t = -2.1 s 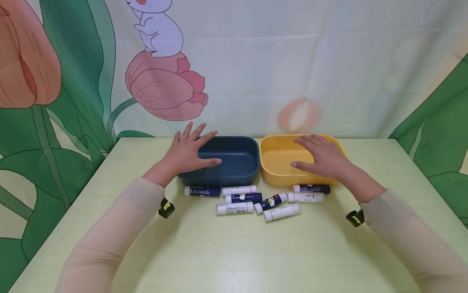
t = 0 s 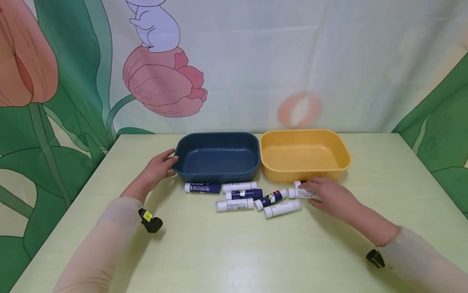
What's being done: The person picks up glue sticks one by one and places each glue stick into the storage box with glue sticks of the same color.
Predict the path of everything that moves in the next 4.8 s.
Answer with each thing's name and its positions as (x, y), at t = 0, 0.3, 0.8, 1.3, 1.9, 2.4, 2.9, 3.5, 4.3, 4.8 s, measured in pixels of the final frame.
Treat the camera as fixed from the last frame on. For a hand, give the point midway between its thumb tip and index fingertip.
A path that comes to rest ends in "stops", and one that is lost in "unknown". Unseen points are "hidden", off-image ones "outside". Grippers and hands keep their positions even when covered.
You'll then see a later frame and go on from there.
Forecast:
white glue stick: (304, 194) (304, 194) (304, 193) (302, 193) (302, 192) (303, 191) (303, 181) (299, 162) (281, 136) (272, 147)
right hand: (290, 189) (291, 189) (292, 190) (290, 188) (292, 188) (292, 188) (292, 180) (284, 160) (269, 136) (260, 146)

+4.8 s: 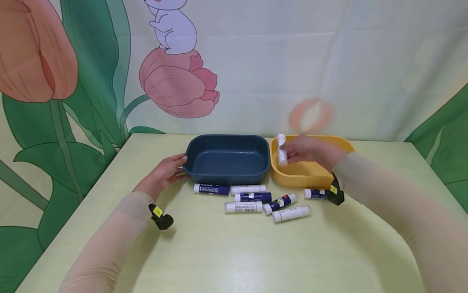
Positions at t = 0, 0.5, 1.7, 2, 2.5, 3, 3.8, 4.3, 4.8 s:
white glue stick: (282, 151) (277, 158) (277, 162) stops
dark blue glue stick with white cap: (320, 194) (320, 194) (320, 194) (320, 194) (320, 194) (320, 194) (320, 194) (330, 193) (328, 192)
right hand: (270, 149) (267, 158) (267, 160) (271, 158) (285, 154) (301, 172) (306, 191) stops

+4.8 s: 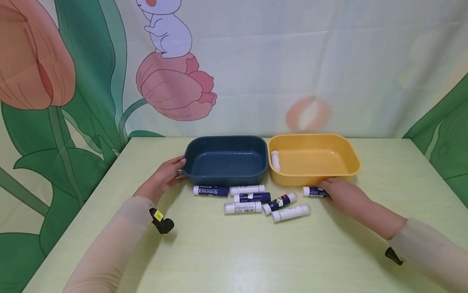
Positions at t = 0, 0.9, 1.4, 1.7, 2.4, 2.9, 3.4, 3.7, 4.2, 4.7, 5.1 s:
dark blue glue stick with white cap: (319, 192) (318, 191) (315, 184) (303, 175) (269, 147) (255, 142) (244, 149) (242, 156) (240, 162) stops
right hand: (307, 188) (308, 189) (303, 184) (290, 175) (259, 148) (247, 142) (236, 150) (235, 157) (233, 162) (232, 165) (239, 150)

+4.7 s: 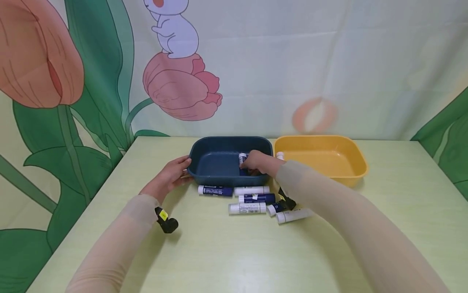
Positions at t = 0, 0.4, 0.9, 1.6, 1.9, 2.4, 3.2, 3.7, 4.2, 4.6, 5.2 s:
white glue stick: (294, 216) (294, 216) (294, 216) (294, 216) (295, 215) (292, 216) (300, 180) (307, 156) (305, 134) (301, 141) (292, 156)
right hand: (236, 166) (244, 151) (271, 168) (284, 208) (284, 208) (283, 208) (289, 180) (291, 155) (289, 136) (286, 142) (280, 155)

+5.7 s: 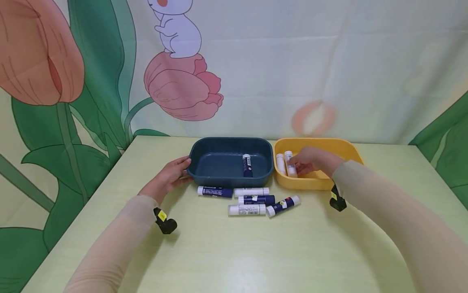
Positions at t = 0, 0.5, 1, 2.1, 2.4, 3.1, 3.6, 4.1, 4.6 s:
right hand: (279, 162) (277, 165) (277, 167) (283, 159) (282, 178) (273, 201) stops

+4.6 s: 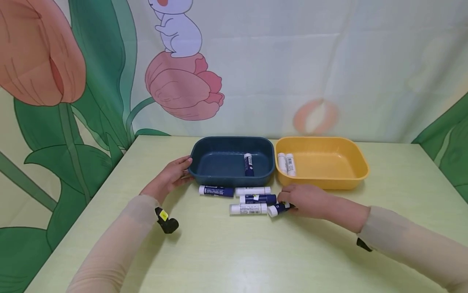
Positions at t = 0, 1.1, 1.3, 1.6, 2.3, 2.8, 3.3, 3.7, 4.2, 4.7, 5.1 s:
dark blue glue stick with colorful label and white ends: (283, 208) (270, 173) (266, 167) (260, 156) (257, 144) (258, 154) (258, 163) (256, 165) (252, 165) (246, 164) (246, 164)
right hand: (274, 202) (260, 170) (255, 164) (250, 154) (248, 143) (248, 153) (250, 158) (249, 162) (244, 163) (245, 151) (257, 162)

